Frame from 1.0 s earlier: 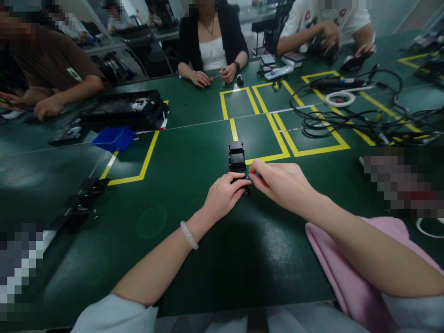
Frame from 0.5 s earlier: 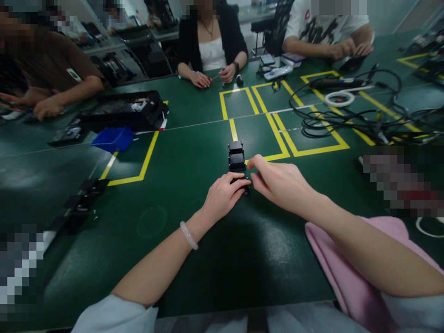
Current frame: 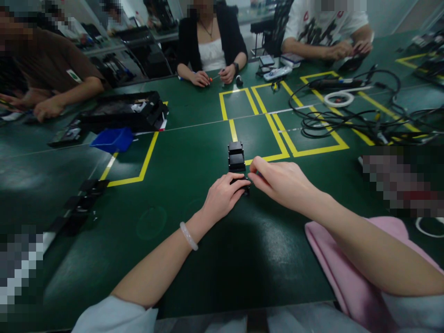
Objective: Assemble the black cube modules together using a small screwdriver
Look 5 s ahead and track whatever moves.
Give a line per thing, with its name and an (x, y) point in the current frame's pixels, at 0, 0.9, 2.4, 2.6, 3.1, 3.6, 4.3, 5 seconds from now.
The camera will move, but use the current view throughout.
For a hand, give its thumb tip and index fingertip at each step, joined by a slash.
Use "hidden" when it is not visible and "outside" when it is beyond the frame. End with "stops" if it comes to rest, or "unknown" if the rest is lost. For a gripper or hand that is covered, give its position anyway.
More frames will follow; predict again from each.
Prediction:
left hand: (243, 190)/(249, 183) (243, 190)/(249, 184) (242, 190)/(250, 184) (243, 190)/(249, 183) (243, 190)/(250, 183) (242, 191)/(249, 183) (101, 216)/(95, 211) (113, 209)/(110, 208)

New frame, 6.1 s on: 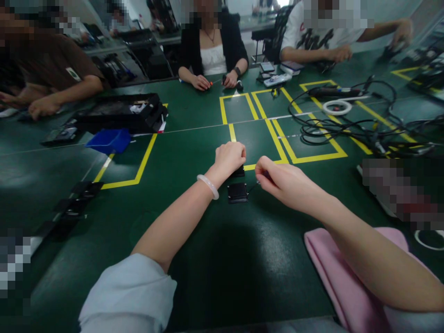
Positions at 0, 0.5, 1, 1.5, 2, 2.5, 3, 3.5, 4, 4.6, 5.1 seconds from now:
black cube module: (238, 171) (233, 169) (228, 169) (220, 168) stops
left hand: (243, 157)/(243, 158) (237, 165)/(237, 165) (233, 173)/(234, 174) (219, 173)/(217, 175) (223, 168)/(224, 167) (223, 170)/(226, 167) (225, 166)/(225, 167) (227, 165)/(226, 167) (224, 167)/(228, 166) (224, 167)/(227, 166) (223, 171)/(229, 166)
right hand: (259, 177)/(258, 177) (258, 178)/(255, 175) (257, 180)/(255, 177) (251, 180)/(255, 179) stops

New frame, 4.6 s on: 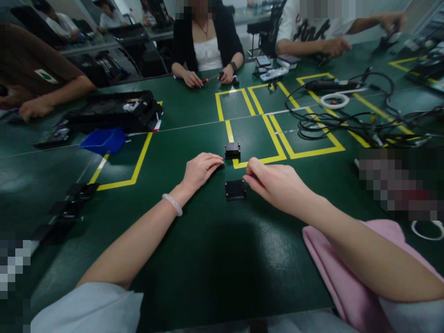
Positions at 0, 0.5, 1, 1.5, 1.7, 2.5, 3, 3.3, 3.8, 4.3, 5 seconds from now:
left hand: (221, 165)/(224, 163) (220, 168)/(226, 163) (213, 170)/(223, 156) (222, 168)/(231, 158) (223, 169)/(231, 158) (225, 168)/(232, 156) (240, 195)/(242, 183) stops

